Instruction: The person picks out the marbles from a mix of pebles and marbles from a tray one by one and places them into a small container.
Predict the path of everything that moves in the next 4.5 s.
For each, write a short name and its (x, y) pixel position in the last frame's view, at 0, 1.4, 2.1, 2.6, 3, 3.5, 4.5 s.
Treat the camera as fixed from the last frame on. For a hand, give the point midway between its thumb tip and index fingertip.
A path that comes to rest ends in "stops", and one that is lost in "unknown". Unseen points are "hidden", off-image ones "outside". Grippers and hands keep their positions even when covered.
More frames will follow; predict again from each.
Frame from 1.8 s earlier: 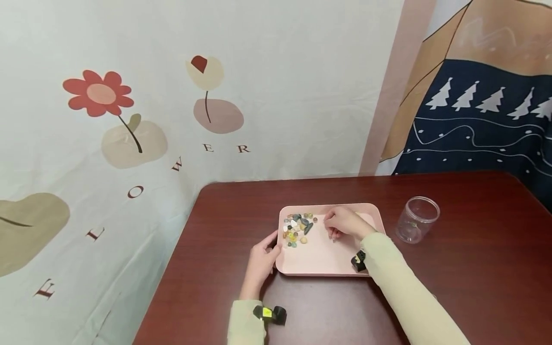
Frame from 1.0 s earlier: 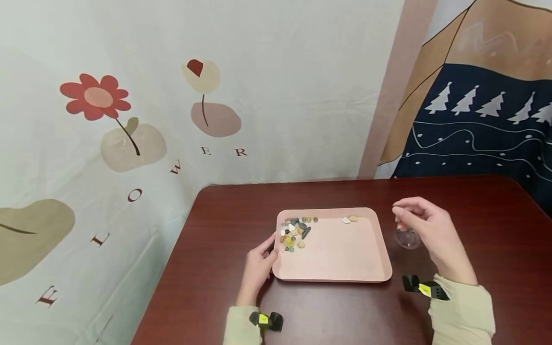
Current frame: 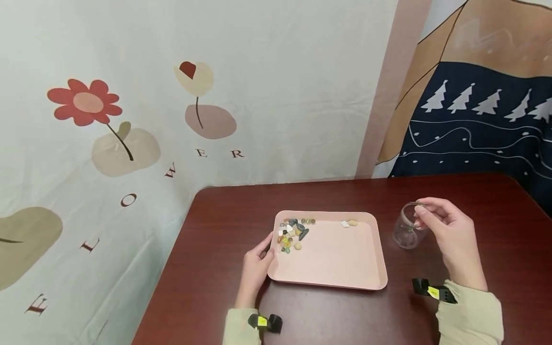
small glass marble: (417, 206) (429, 207) hidden hidden hidden hidden hidden
right hand: (412, 206) (425, 210) (421, 212) (420, 210) (420, 210) (420, 210) (407, 202)

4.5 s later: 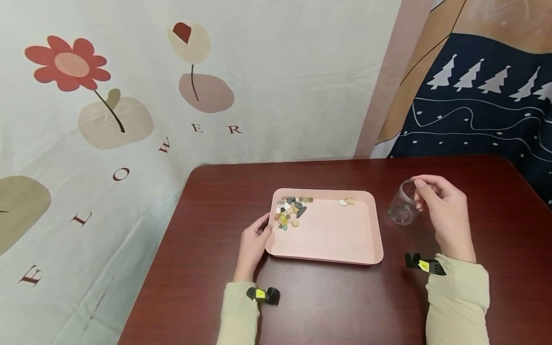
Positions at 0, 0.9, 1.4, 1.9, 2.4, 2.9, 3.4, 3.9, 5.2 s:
right hand: (408, 182) (343, 194) (312, 197) (304, 193) (299, 194) (298, 199) (300, 198) (302, 203) (310, 197)

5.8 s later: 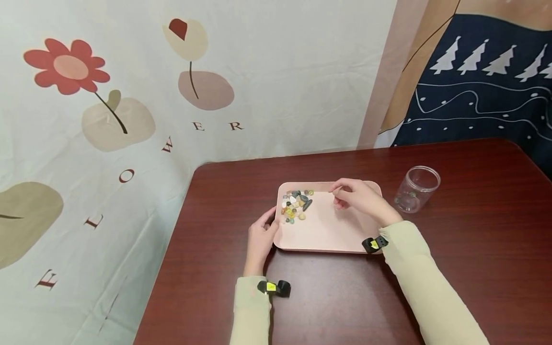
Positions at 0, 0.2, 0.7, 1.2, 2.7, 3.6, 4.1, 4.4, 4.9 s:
brownish glass marble: (332, 191) (335, 192) (345, 192) (349, 193) (374, 186) (388, 180) (395, 180) (406, 178) (413, 177)
right hand: (325, 192) (328, 194) (339, 192) (344, 194) (366, 187) (383, 182) (390, 182) (399, 180) (408, 179)

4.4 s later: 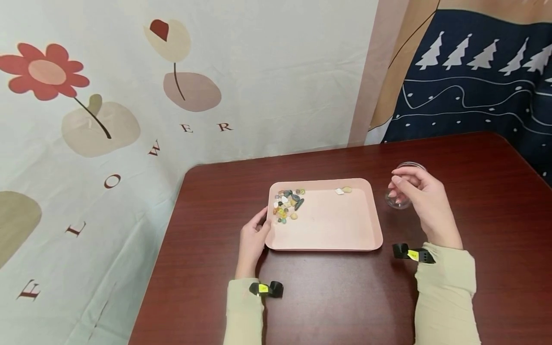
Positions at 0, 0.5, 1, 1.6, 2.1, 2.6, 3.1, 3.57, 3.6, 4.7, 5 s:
brownish glass marble: (393, 174) (400, 173) (409, 171) (416, 170) (424, 172) (423, 173) (420, 175) hidden hidden hidden hidden
right hand: (387, 177) (395, 176) (404, 172) (413, 171) (417, 174) stops

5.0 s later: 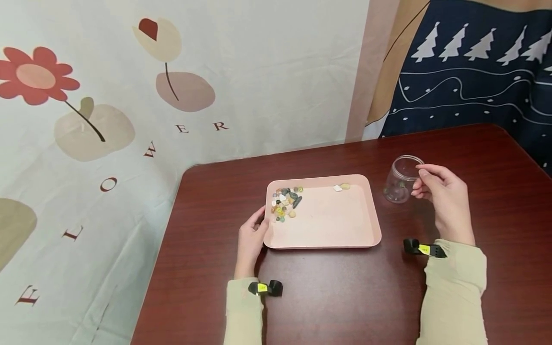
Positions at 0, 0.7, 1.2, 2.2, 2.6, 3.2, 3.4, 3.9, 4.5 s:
right hand: (413, 171) (412, 169) (401, 169) (371, 171) (356, 177) (347, 179) (345, 180) (330, 184) (322, 189)

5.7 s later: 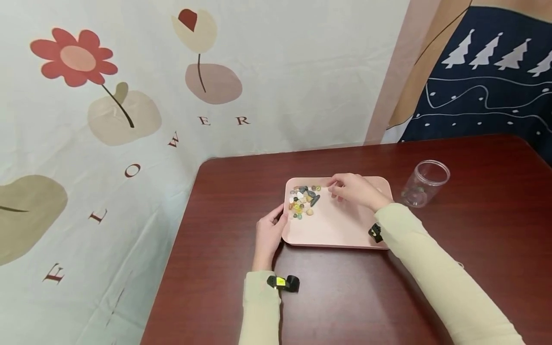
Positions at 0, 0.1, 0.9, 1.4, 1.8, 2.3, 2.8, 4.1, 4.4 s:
yellow-green glass marble: (318, 188) (318, 188) (318, 188) (318, 189) (318, 190) (319, 192) (318, 191) (335, 188) (339, 187)
right hand: (321, 188) (318, 189) (310, 189) (310, 190) (311, 193) (312, 198) (311, 194) (328, 189) (332, 188)

